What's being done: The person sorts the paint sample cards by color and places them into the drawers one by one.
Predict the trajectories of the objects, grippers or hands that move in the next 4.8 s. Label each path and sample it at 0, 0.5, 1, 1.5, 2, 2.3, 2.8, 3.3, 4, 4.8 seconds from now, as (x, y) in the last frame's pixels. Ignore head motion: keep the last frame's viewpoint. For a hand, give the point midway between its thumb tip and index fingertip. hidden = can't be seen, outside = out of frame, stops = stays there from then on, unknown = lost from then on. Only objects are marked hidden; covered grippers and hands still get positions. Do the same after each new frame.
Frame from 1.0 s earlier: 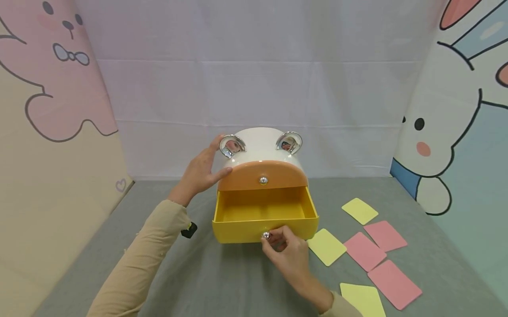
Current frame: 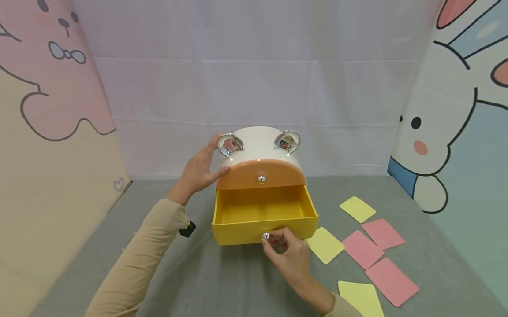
yellow paint sample card: (325, 245) (325, 245) (325, 245) (325, 245) (323, 244) (334, 226) (335, 195) (304, 193) (290, 203) (286, 212)
right hand: (265, 239) (277, 241) (317, 244) (329, 252) (330, 253) (340, 238) (345, 210) (316, 200) (301, 203) (306, 203)

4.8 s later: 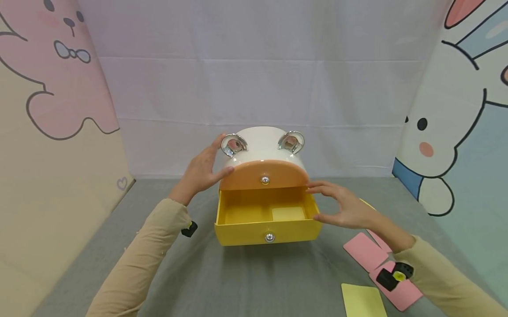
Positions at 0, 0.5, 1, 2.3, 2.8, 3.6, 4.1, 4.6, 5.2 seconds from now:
yellow paint sample card: (364, 301) (364, 301) (363, 301) (366, 285) (340, 230) (278, 198) (266, 209) (264, 213) (260, 217)
right hand: (309, 204) (334, 225) (355, 284) (360, 263) (341, 212) (285, 183) (268, 198) (264, 206) (269, 201)

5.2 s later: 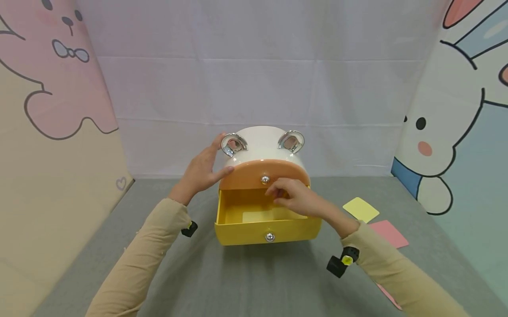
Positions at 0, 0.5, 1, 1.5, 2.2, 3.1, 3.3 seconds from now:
yellow paint sample card: (361, 210) (361, 210) (361, 210) (360, 209) (361, 210) (351, 168) (332, 171)
right hand: (270, 200) (314, 192) (358, 207) (367, 216) (366, 216) (357, 176) (340, 179)

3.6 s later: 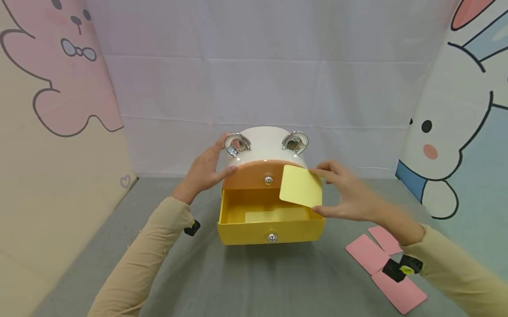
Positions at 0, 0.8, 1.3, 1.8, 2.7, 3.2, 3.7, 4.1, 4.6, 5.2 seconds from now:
yellow drawer: (271, 219) (271, 219) (271, 219) (271, 219) (271, 219) (271, 219) (271, 219) (271, 217) (269, 208) (267, 199)
yellow paint sample card: (301, 187) (252, 197) (244, 201) (248, 215) (248, 215) (248, 215) (248, 215) (248, 215) hidden hidden
right hand: (310, 191) (259, 199) (253, 203) (250, 205) (276, 213) (277, 242) (271, 240) (271, 235) (268, 218) (267, 203)

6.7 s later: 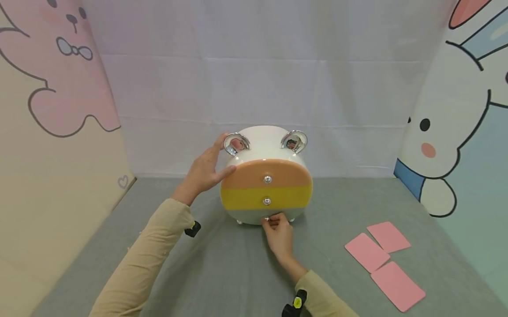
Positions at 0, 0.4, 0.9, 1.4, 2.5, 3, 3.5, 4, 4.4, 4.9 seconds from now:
gray-green drawer: (265, 216) (266, 218) (267, 226) (268, 233) stops
pink paint sample card: (398, 286) (398, 286) (398, 286) (398, 286) (398, 286) (398, 286) (398, 286) (395, 282) (395, 282) (391, 267)
right hand: (265, 219) (265, 223) (266, 240) (267, 254) (271, 262) (325, 259) (383, 271) (398, 289) (400, 290) (393, 272)

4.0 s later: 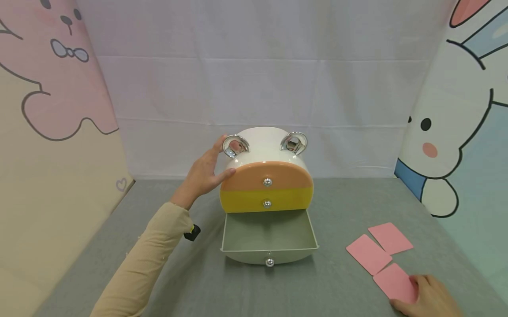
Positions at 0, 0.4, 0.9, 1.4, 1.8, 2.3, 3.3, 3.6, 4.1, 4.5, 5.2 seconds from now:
pink paint sample card: (398, 285) (398, 285) (394, 272) (348, 241) (321, 228) (294, 229) (274, 242) stops
right hand: (401, 291) (402, 293) (395, 275) (349, 243) (320, 229) (293, 228) (286, 234) (288, 234) (311, 227) (350, 234) (373, 260)

